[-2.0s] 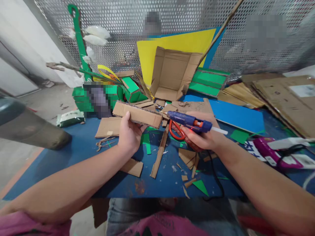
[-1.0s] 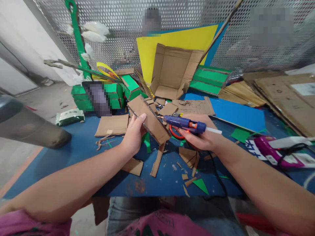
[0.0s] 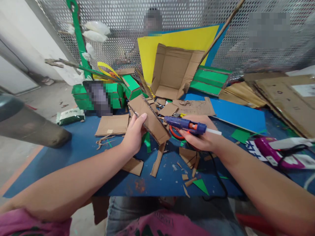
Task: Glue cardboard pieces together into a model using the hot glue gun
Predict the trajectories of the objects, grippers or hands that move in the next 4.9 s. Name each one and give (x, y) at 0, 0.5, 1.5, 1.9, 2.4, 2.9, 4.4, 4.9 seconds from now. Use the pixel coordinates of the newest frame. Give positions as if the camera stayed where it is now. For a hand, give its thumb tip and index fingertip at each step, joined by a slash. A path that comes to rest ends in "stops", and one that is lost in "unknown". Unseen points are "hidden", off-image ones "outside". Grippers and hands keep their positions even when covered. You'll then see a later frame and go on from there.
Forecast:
long brown cardboard model piece: (150, 120) (149, 120) (151, 122) (151, 122) (151, 122) (151, 122) (153, 127) (152, 127)
blue hot glue gun: (187, 125) (189, 123) (188, 123) (188, 124) (190, 123) (188, 121) (193, 118) (192, 122)
left hand: (146, 113)/(148, 110) (146, 113)/(148, 110) (147, 113)/(151, 111) (146, 113)/(152, 111) (146, 113)/(152, 112) (147, 113)/(152, 112) (151, 118)/(157, 116) (151, 117)/(156, 114)
right hand: (180, 133)/(184, 134) (181, 133)/(185, 135) (181, 129)/(179, 133) (181, 131)/(181, 135) (184, 130)/(183, 137) (181, 129)/(179, 134) (185, 126)/(181, 126) (184, 130)/(180, 130)

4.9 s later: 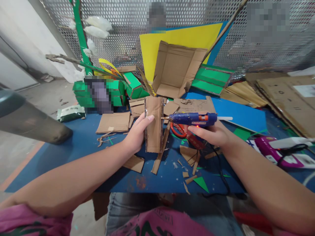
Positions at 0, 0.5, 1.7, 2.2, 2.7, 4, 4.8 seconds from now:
blue hot glue gun: (194, 120) hidden (200, 117) (202, 115) hidden (207, 113) (209, 114)

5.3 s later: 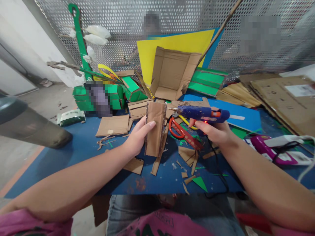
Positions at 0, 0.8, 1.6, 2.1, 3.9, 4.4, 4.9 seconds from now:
blue hot glue gun: (204, 114) (204, 114) (200, 115) (202, 113) (200, 115) (196, 117) (191, 118)
right hand: (193, 121)/(190, 126) (193, 121)/(188, 124) (192, 122)/(187, 125) (193, 120)/(187, 123) (190, 121)/(185, 124) (186, 123)/(182, 126) (182, 124)/(179, 126)

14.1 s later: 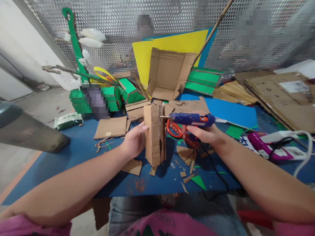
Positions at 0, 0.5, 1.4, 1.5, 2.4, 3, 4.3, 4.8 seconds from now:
blue hot glue gun: (192, 120) (193, 121) (193, 121) (193, 121) (193, 122) (193, 122) (193, 118) (199, 113)
right hand: (184, 127)/(185, 132) (182, 128)/(185, 134) (185, 129)/(184, 132) (185, 129)/(184, 133) (185, 130)/(184, 135) (185, 129)/(185, 135) (188, 126)/(183, 131) (192, 118)/(186, 126)

